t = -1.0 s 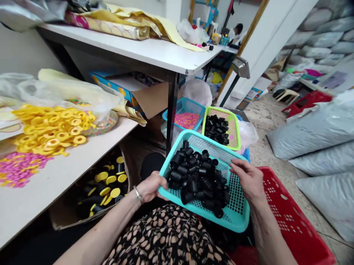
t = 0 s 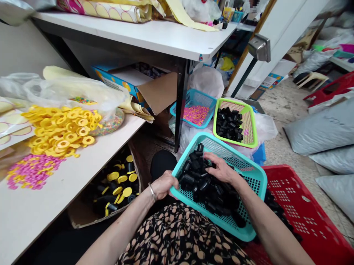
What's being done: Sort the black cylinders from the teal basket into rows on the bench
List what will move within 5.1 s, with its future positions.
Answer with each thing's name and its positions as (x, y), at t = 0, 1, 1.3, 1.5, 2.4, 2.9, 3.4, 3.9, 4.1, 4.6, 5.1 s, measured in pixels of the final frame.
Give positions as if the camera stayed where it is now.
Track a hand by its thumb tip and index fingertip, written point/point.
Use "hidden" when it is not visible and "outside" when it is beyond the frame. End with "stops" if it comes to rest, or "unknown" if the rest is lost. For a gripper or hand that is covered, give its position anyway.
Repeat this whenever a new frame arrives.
teal plastic basket: (219, 184) (191, 172) (132, 205) (118, 227) (123, 225) (114, 221) stops
black plastic cylinder: hidden hidden hidden hidden hidden hidden (61, 225) (107, 179) (114, 178) (119, 187) (101, 190)
left hand: (177, 189)/(177, 182) (141, 209)/(139, 201) outside outside outside outside outside/(63, 253) (79, 213)/(90, 211) (97, 209)/(109, 206) (142, 232)/(146, 225) (103, 190)/(106, 182)

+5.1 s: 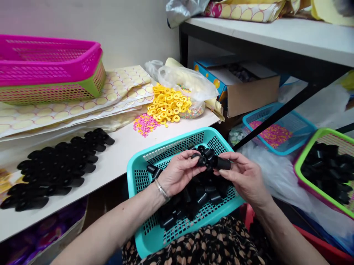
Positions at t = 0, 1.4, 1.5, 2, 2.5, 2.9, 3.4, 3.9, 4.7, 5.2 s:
black plastic cylinder: (223, 163) (127, 127) (127, 129) (122, 128) stops
black plastic cylinder: hidden hidden hidden hidden (216, 176) (213, 170) (205, 172) (204, 176) (194, 168) (180, 178)
left hand: (201, 161)/(200, 154) (134, 130)/(132, 127) (131, 131)/(128, 130) (154, 136)/(155, 133) (184, 196)/(187, 195) (190, 166)/(192, 154) (193, 164)/(188, 158) (195, 169)/(189, 164) (194, 167)/(198, 163) (177, 188)/(190, 172)
right hand: (221, 172)/(222, 158) (211, 157)/(211, 152) (212, 161)/(211, 160) (198, 192)/(194, 188) (217, 181)/(214, 169) (211, 177)/(214, 165) (201, 180)/(204, 167) (203, 183)/(204, 171) (193, 179)/(196, 161) (176, 185)/(179, 178)

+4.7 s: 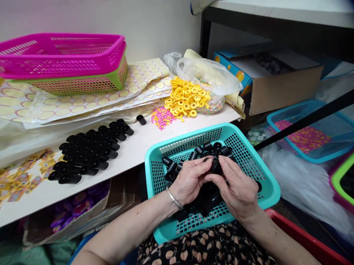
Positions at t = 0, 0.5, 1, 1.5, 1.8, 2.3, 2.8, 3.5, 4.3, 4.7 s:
black plastic cylinder: (215, 165) (198, 173) (143, 132) (139, 130) stops
black plastic cylinder: hidden hidden hidden hidden (225, 166) (225, 171) (214, 163) (147, 127) (143, 125) (141, 124)
left hand: (215, 163)/(219, 161) (194, 183)/(208, 169) (151, 135)/(145, 129) (151, 129)/(147, 124) (204, 182)/(206, 181) (216, 178)/(216, 171) (224, 172)/(218, 166) (149, 131)/(149, 128) (161, 129)/(161, 121) (182, 172)/(187, 172)
right hand: (211, 175)/(216, 157) (194, 180)/(197, 173) (219, 158)/(214, 156) (215, 157)/(210, 152) (227, 175)/(223, 164) (222, 177)/(218, 167) (217, 170)/(215, 157) (224, 159)/(223, 152) (219, 170)/(210, 169) (228, 177)/(217, 165)

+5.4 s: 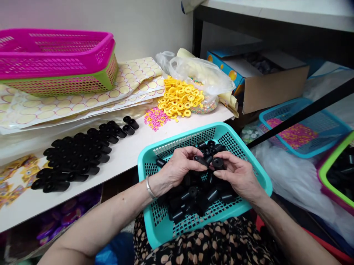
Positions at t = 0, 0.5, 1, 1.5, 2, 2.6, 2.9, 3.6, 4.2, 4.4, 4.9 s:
black plastic cylinder: (218, 163) (218, 159) (210, 161) (204, 159) (107, 119) (118, 122) hidden hidden hidden hidden hidden
black plastic cylinder: hidden hidden hidden hidden hidden hidden hidden (225, 165) (216, 167) (215, 169) (191, 158)
left hand: (207, 170)/(204, 158) (214, 178)/(213, 160) (215, 174)/(209, 155) (204, 169)/(207, 154) (120, 122)/(116, 120) (124, 122)/(118, 118) (150, 138)/(151, 136) (193, 174)/(199, 175) (203, 175)/(206, 169) (206, 177)/(208, 169) (195, 157)/(194, 155)
right hand: (215, 173)/(216, 158) (221, 160)/(223, 148) (211, 165)/(215, 154) (206, 160)/(208, 157) (207, 151)/(209, 148) (181, 171)/(183, 169) (177, 169)/(173, 164) (230, 166)/(224, 156) (217, 174)/(219, 161) (215, 175)/(215, 164) (195, 171)/(196, 155)

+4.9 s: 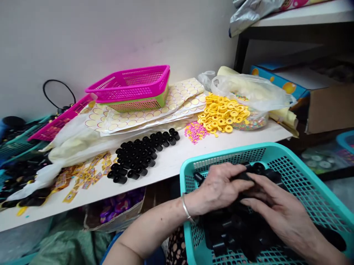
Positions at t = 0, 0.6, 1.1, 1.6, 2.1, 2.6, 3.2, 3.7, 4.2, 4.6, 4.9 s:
black plastic cylinder: (243, 179) (173, 143) hidden hidden hidden hidden hidden hidden hidden hidden hidden
black plastic cylinder: hidden hidden hidden hidden (258, 191) (270, 196) (253, 191) (175, 148) (169, 149) stops
black plastic cylinder: hidden hidden hidden hidden hidden hidden hidden hidden hidden (250, 181) (270, 183)
left hand: (251, 180)/(248, 177) (175, 148)/(175, 144) (181, 138)/(184, 137) (194, 144)/(196, 142) (236, 211)/(235, 210) (243, 182)/(234, 174) (258, 193)/(259, 189) (185, 151)/(178, 143) (173, 151)/(167, 144) (218, 183)/(224, 187) (232, 191)/(237, 195)
right hand: (247, 195)/(248, 176) (256, 183)/(255, 182) (235, 191)/(230, 187) (239, 190)/(236, 189) (266, 203)/(258, 188) (266, 205)/(260, 192) (257, 200)/(249, 187) (260, 174)/(259, 169) (243, 183)/(239, 185) (251, 188)/(245, 182) (269, 190)/(260, 180)

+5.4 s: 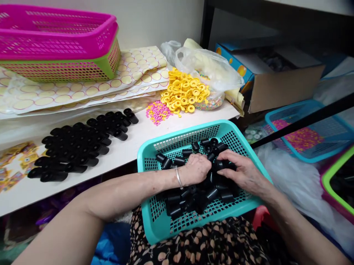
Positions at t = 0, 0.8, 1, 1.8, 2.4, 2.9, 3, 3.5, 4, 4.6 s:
black plastic cylinder: (222, 165) (222, 166) (222, 163) (224, 163) (220, 172) (213, 174) (212, 174) (210, 174) (205, 171) hidden
left hand: (204, 172)/(206, 172) (210, 174)/(211, 169) (197, 168)/(202, 163) (205, 161)/(201, 162) (183, 178)/(186, 181) (201, 181)/(202, 173) (200, 183)/(202, 175) (197, 181)/(198, 176) (203, 184)/(207, 173) (176, 178)/(178, 174)
right hand: (221, 169)/(218, 164) (221, 170)/(214, 165) (221, 169)/(215, 162) (222, 170)/(218, 162) (218, 177)/(214, 169) (212, 180)/(205, 170) (211, 179)/(204, 170) (210, 178)/(203, 176) (203, 182)/(203, 161) (183, 178)/(186, 151)

